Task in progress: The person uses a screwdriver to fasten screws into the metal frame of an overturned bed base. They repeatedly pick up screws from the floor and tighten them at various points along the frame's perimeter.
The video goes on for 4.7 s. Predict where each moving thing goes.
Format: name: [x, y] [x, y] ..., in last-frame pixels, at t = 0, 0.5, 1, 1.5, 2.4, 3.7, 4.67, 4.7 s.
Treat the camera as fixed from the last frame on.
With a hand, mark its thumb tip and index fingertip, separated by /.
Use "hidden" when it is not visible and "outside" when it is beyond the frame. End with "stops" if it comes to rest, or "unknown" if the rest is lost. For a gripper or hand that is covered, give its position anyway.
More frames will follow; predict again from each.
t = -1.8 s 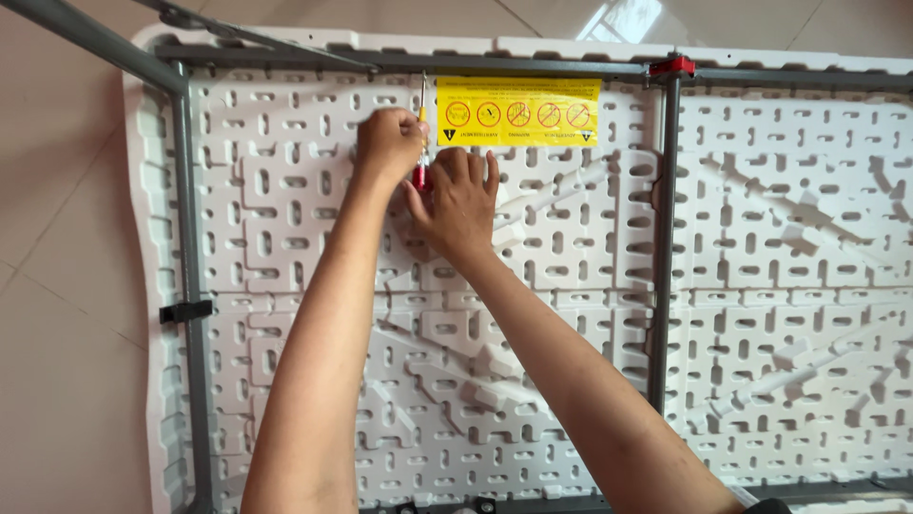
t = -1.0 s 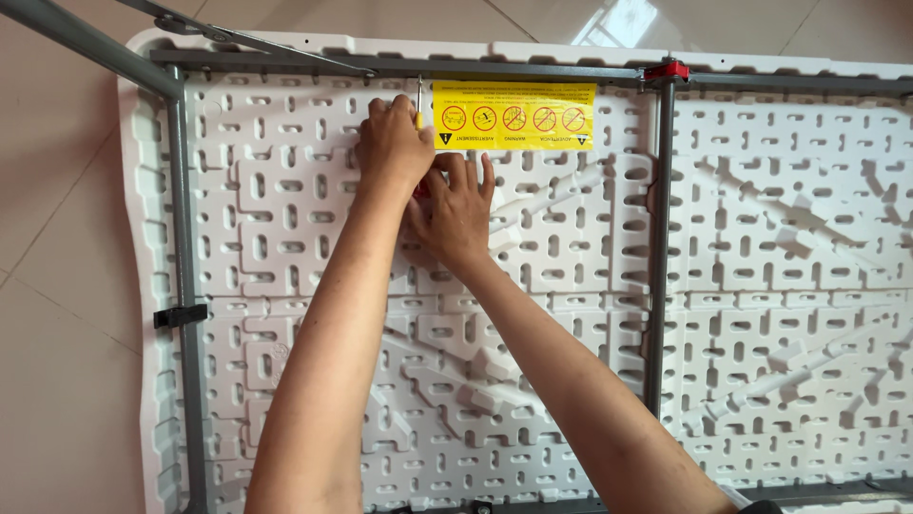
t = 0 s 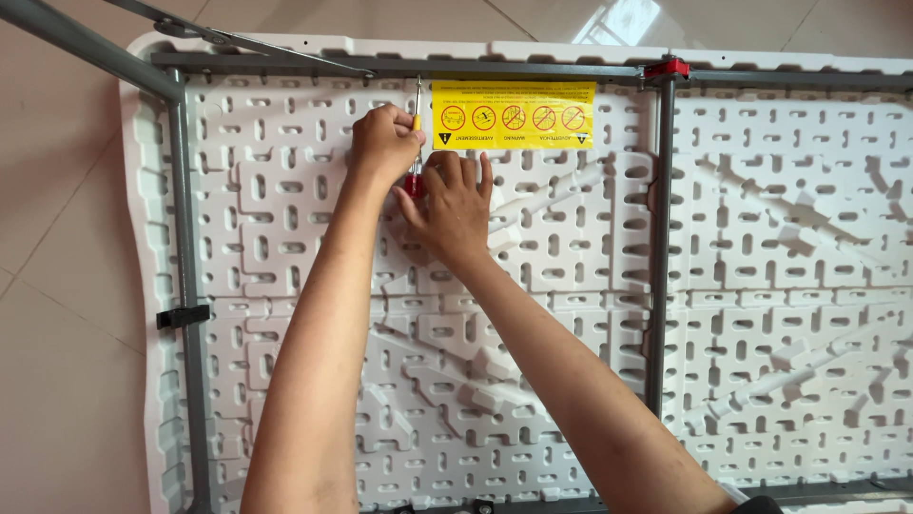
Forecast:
screwdriver with yellow shaft and red cap: [418, 140] [413, 138] [416, 139] [413, 129] [416, 131] [424, 148] [501, 220] [504, 218]
left hand: [420, 135]/[411, 129] [416, 136]/[405, 131] [419, 136]/[410, 129] [414, 134]/[401, 109] [426, 130]/[415, 66] [416, 103]/[419, 84] [416, 89]/[408, 85] [415, 88]/[406, 86]
right hand: [400, 196]/[425, 180] [398, 196]/[425, 175] [405, 198]/[427, 167] [407, 200]/[422, 174] [403, 194]/[429, 173] [404, 196]/[410, 173] [503, 248]/[517, 245] [507, 248]/[522, 245]

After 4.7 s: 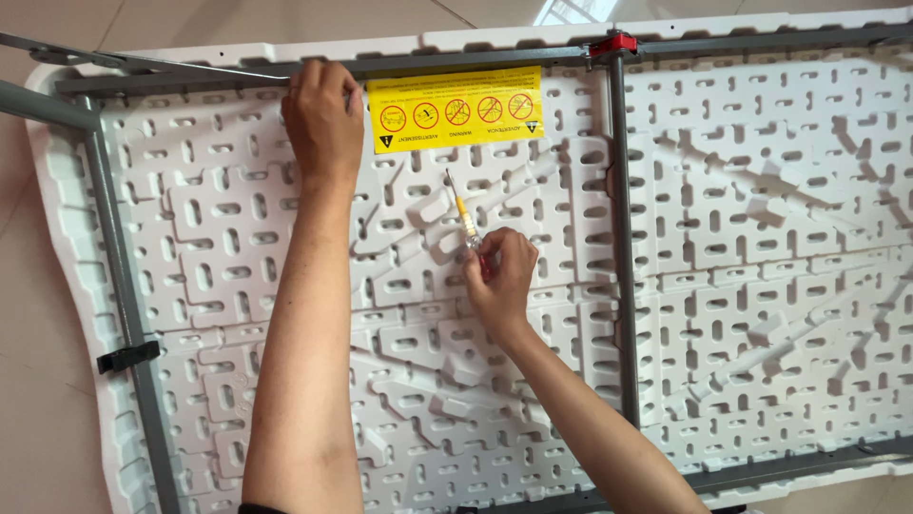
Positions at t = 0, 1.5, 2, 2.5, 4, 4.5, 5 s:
screwdriver with yellow shaft and red cap: [465, 221] [453, 210] [453, 210] [453, 210] [453, 210] [453, 210] [493, 160]
small metal screw: hidden [625, 276] outside outside hidden hidden hidden
left hand: [358, 92]/[348, 92] [619, 269]/[613, 262] outside outside [526, 200]/[525, 178] [307, 312]/[299, 283] [289, 306]/[287, 305]
right hand: [468, 254]/[483, 250] [638, 309]/[624, 283] outside outside [884, 378]/[897, 369] [497, 297]/[488, 258] [506, 206]/[501, 167]

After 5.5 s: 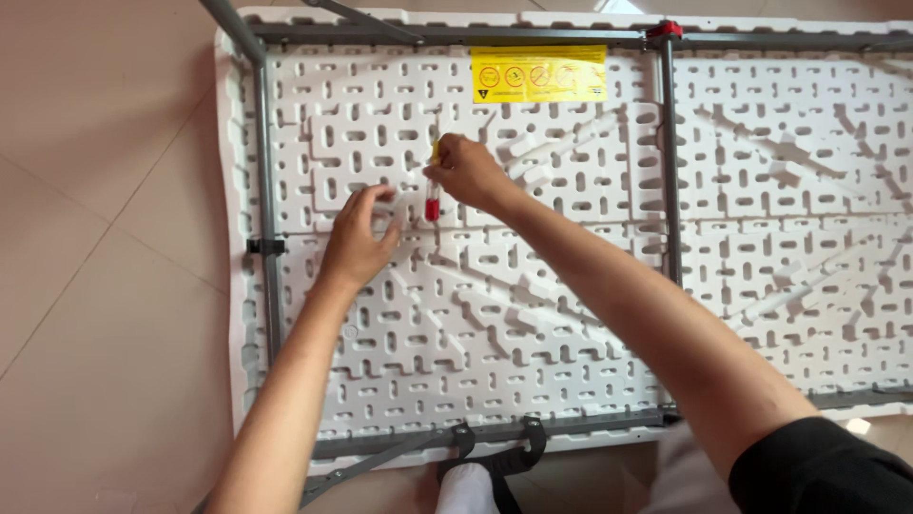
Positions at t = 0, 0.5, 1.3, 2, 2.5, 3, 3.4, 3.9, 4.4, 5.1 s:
screwdriver with yellow shaft and red cap: [435, 164] [581, 176] [445, 178] [321, 172] [295, 100] [283, 99] [284, 96] stops
left hand: [396, 224]/[389, 190] [286, 191]/[223, 159] [324, 222]/[286, 197] [322, 189]/[321, 193] [300, 122]/[282, 103] [289, 116]/[269, 97] [290, 114]/[271, 94] stops
right hand: [433, 168]/[444, 161] [570, 191]/[578, 180] [463, 197]/[451, 166] [446, 215]/[432, 181] [481, 198]/[478, 148] [482, 201]/[476, 149] unknown

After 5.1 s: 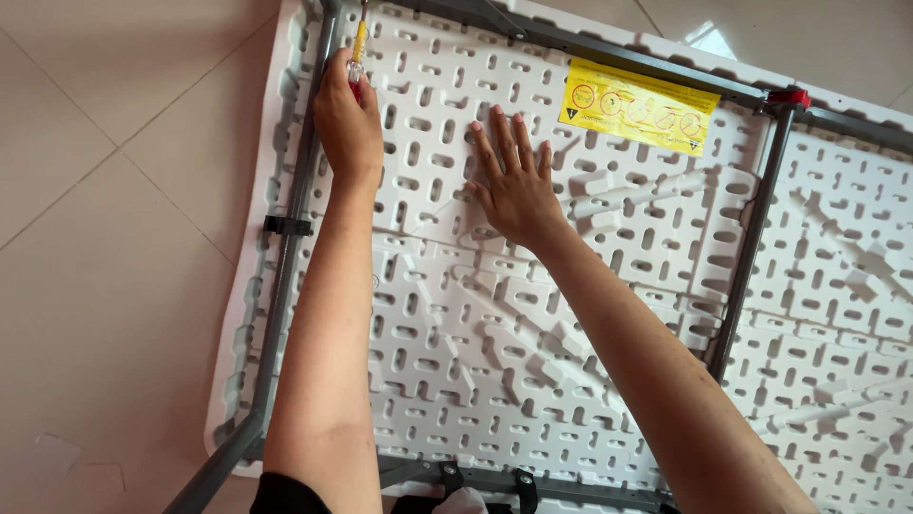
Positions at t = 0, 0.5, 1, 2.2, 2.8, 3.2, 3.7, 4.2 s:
left hand: [360, 77]/[346, 47] [364, 79]/[348, 44] [367, 60]/[345, 45] [374, 72]/[357, 48] [369, 66]/[353, 40] [368, 69]/[353, 44] [365, 64]/[351, 40] [366, 84]/[345, 58]
right hand: [469, 181]/[477, 124] [471, 173]/[481, 119] [388, 43]/[389, 29] outside/[376, 14] outside/[375, 16] outside/[374, 16] outside/[374, 11] [359, 5]/[368, 20]

